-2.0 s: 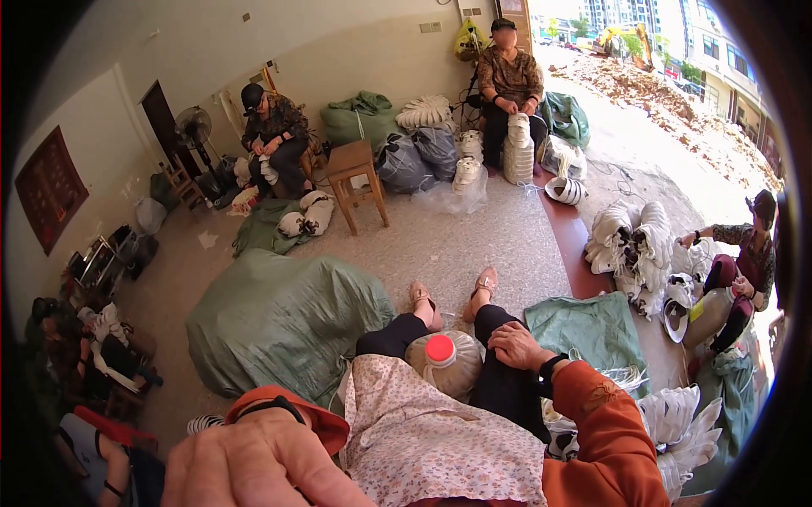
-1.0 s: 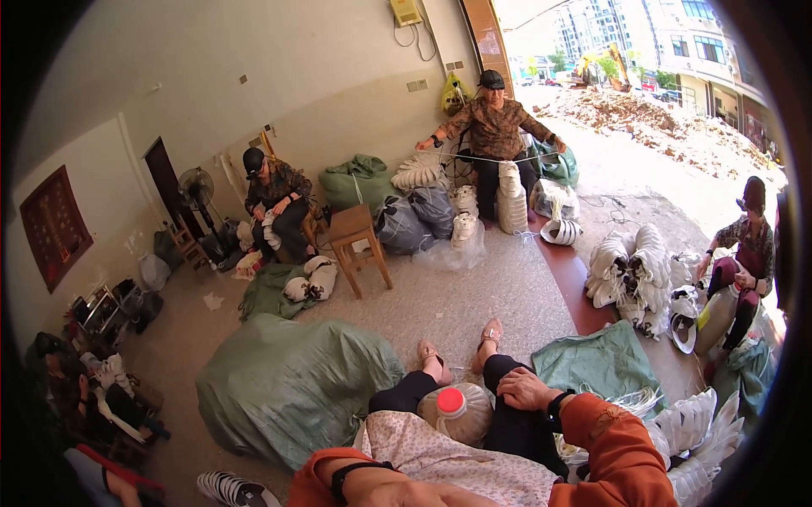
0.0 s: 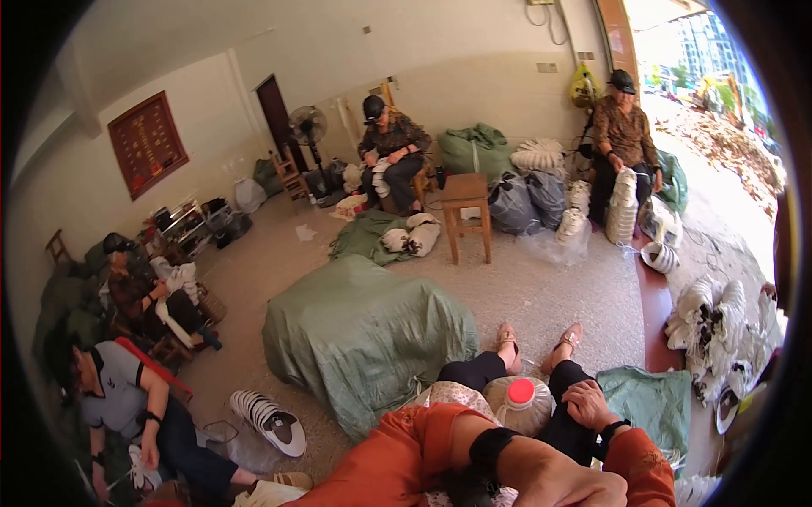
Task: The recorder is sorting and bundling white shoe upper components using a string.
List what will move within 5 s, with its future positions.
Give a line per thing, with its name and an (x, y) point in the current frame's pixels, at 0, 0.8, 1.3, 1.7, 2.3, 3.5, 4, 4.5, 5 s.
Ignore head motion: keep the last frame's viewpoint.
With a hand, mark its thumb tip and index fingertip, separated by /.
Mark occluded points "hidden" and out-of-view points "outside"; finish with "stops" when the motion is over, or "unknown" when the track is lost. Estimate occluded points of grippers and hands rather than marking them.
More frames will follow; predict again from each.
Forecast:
left hand: outside outside (594, 493)/(589, 483) (475, 399)/(473, 374) (477, 396)/(474, 375) (464, 390)/(465, 372) stops

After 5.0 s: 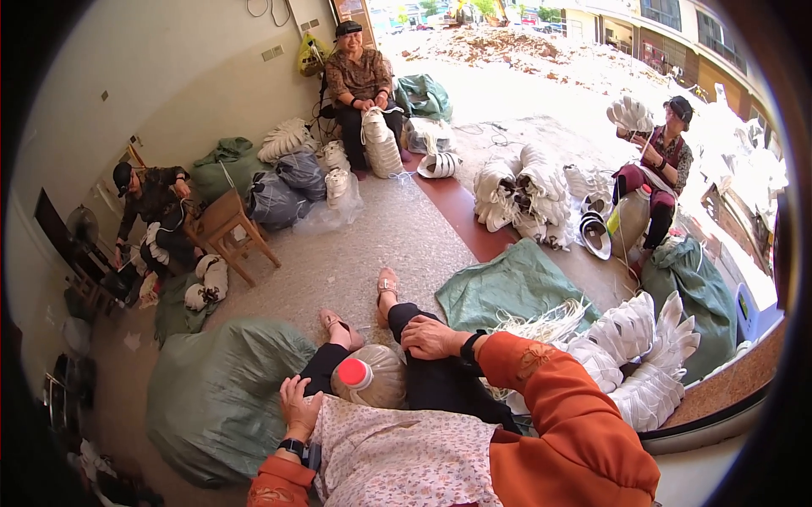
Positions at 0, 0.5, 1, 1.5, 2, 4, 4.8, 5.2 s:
right hand: (410, 350)/(408, 349) (410, 349)/(409, 348) (398, 379)/(358, 358) outside (360, 396)/(325, 372) (409, 331)/(418, 315) stops

